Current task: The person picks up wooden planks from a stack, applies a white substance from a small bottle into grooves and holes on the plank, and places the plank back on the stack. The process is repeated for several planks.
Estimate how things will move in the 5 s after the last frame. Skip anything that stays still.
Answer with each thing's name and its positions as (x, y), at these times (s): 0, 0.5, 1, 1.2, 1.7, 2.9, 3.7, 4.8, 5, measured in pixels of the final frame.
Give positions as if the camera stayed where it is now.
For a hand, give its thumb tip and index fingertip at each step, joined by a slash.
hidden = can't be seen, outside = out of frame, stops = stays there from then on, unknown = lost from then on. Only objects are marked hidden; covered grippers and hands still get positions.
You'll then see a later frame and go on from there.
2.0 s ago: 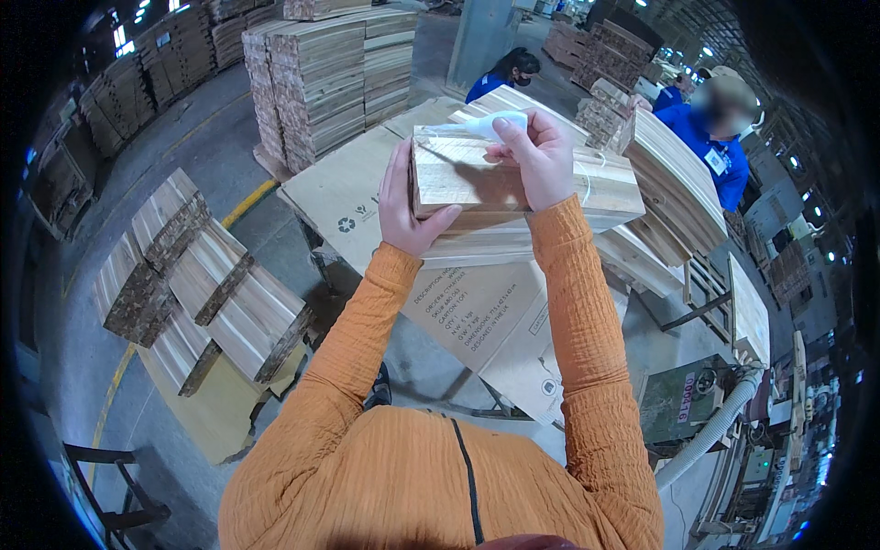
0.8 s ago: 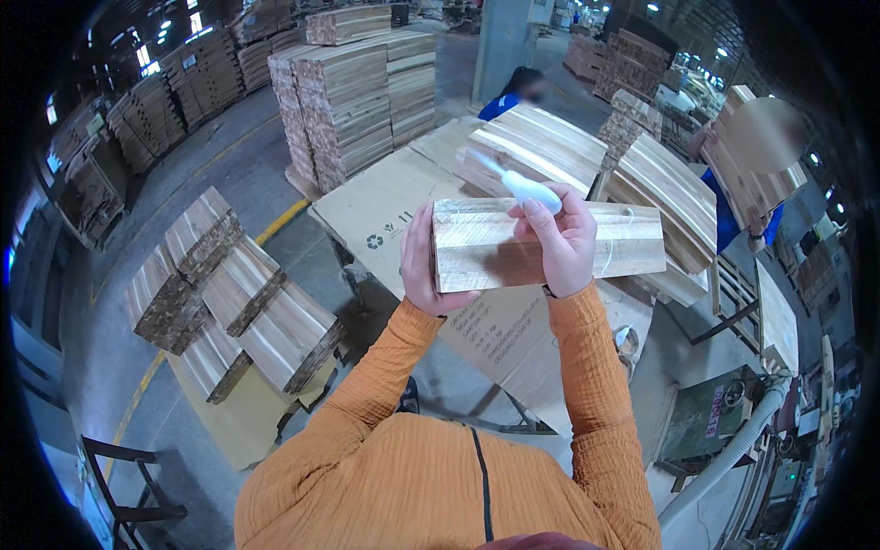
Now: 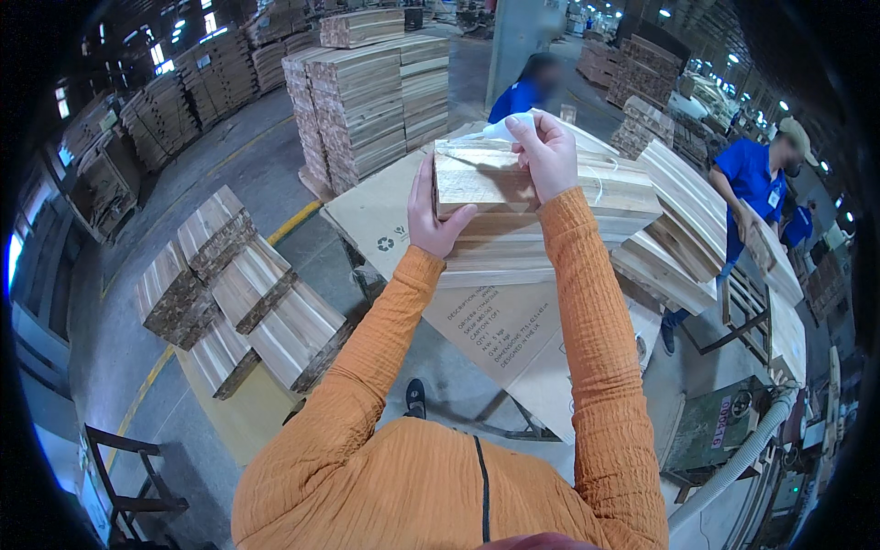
small white glue bottle: (507, 129) (499, 131) (497, 131) (497, 131) (503, 130) (501, 141) (498, 138) (580, 136) (570, 139)
right hand: (513, 118)/(512, 126) (500, 123)/(501, 131) (500, 125)/(500, 132) (500, 123)/(499, 130) (507, 121)/(507, 130) (505, 133)/(504, 139) (502, 131)/(501, 138) (587, 127)/(584, 133) (577, 129)/(574, 135)

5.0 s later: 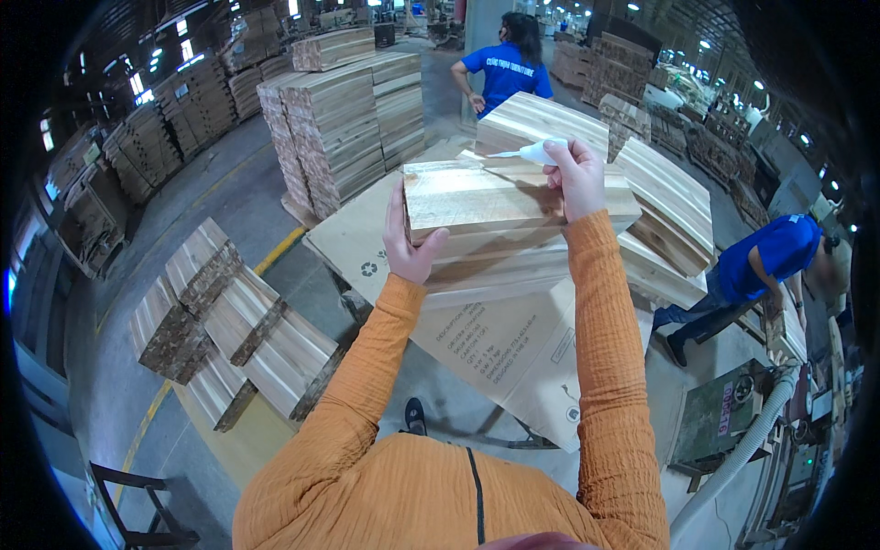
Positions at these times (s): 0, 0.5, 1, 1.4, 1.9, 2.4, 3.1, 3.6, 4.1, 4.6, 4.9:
small white glue bottle: (543, 151) (528, 155) (524, 155) (526, 156) (650, 163) (567, 371) (556, 379) stops
bundle of wooden planks with chalk marks: (512, 219) (512, 221) (512, 218) (511, 217) (510, 215) (516, 231) (504, 227) (520, 230) (522, 237) (514, 234) (514, 234)
left hand: (447, 228)/(405, 180) (448, 231)/(405, 182) (448, 232)/(406, 182) (446, 231)/(403, 182) (438, 218)/(403, 176) (430, 238)/(395, 193) (394, 231)/(374, 218) (417, 241)/(393, 215) (437, 251)/(395, 201) (449, 253)/(404, 197) (450, 254)/(406, 197)
right hand: (549, 141)/(547, 146) (535, 149)/(530, 151) (532, 149)/(526, 151) (532, 149)/(529, 153) (659, 172)/(648, 167) (562, 376)/(567, 374) (572, 386)/(577, 385) (620, 384)/(624, 381) (651, 245)/(651, 243) (600, 188)/(595, 179) (612, 200)/(595, 180)

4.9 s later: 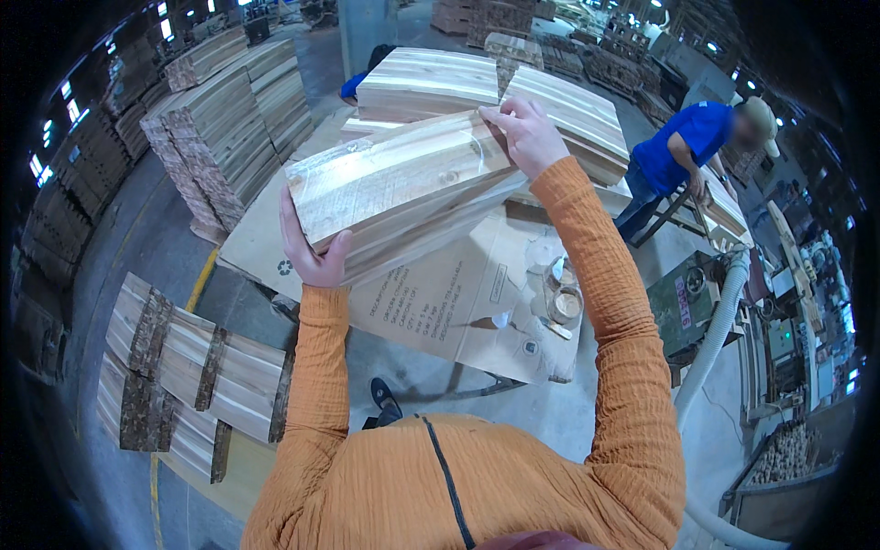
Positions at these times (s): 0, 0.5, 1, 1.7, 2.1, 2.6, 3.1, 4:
left hand: (348, 228)/(290, 185) (344, 224)/(288, 182) (334, 221)/(284, 183) (332, 216)/(283, 180) (332, 210)/(286, 174) stops
right hand: (507, 127)/(485, 112) (515, 131)/(488, 115) (539, 150)/(525, 139) (501, 131)/(502, 104) (481, 139)/(473, 112) (485, 148)/(470, 121) (479, 147)/(465, 119) (469, 155)/(458, 126)

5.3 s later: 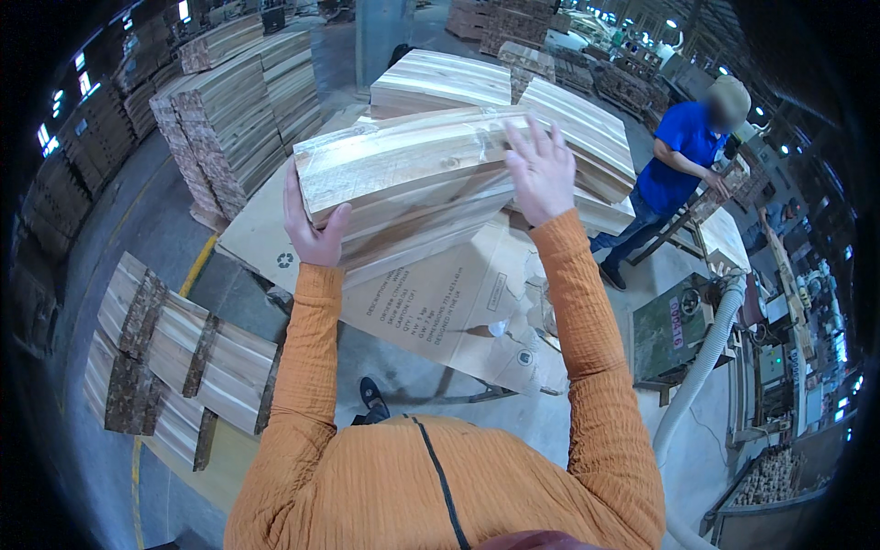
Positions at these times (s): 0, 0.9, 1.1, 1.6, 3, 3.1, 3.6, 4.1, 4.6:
small white glue bottle: (498, 329) (495, 333) (492, 332) (570, 163) (511, 106) stops
left hand: (344, 203)/(299, 163) (337, 206)/(294, 165) (340, 207)/(295, 166) (343, 206)/(297, 165) (339, 189)/(295, 153) stops
right hand: (514, 158)/(510, 130) (488, 343)/(499, 330) (488, 337)/(497, 329) (559, 172)/(561, 167) (520, 86)/(519, 94) stops

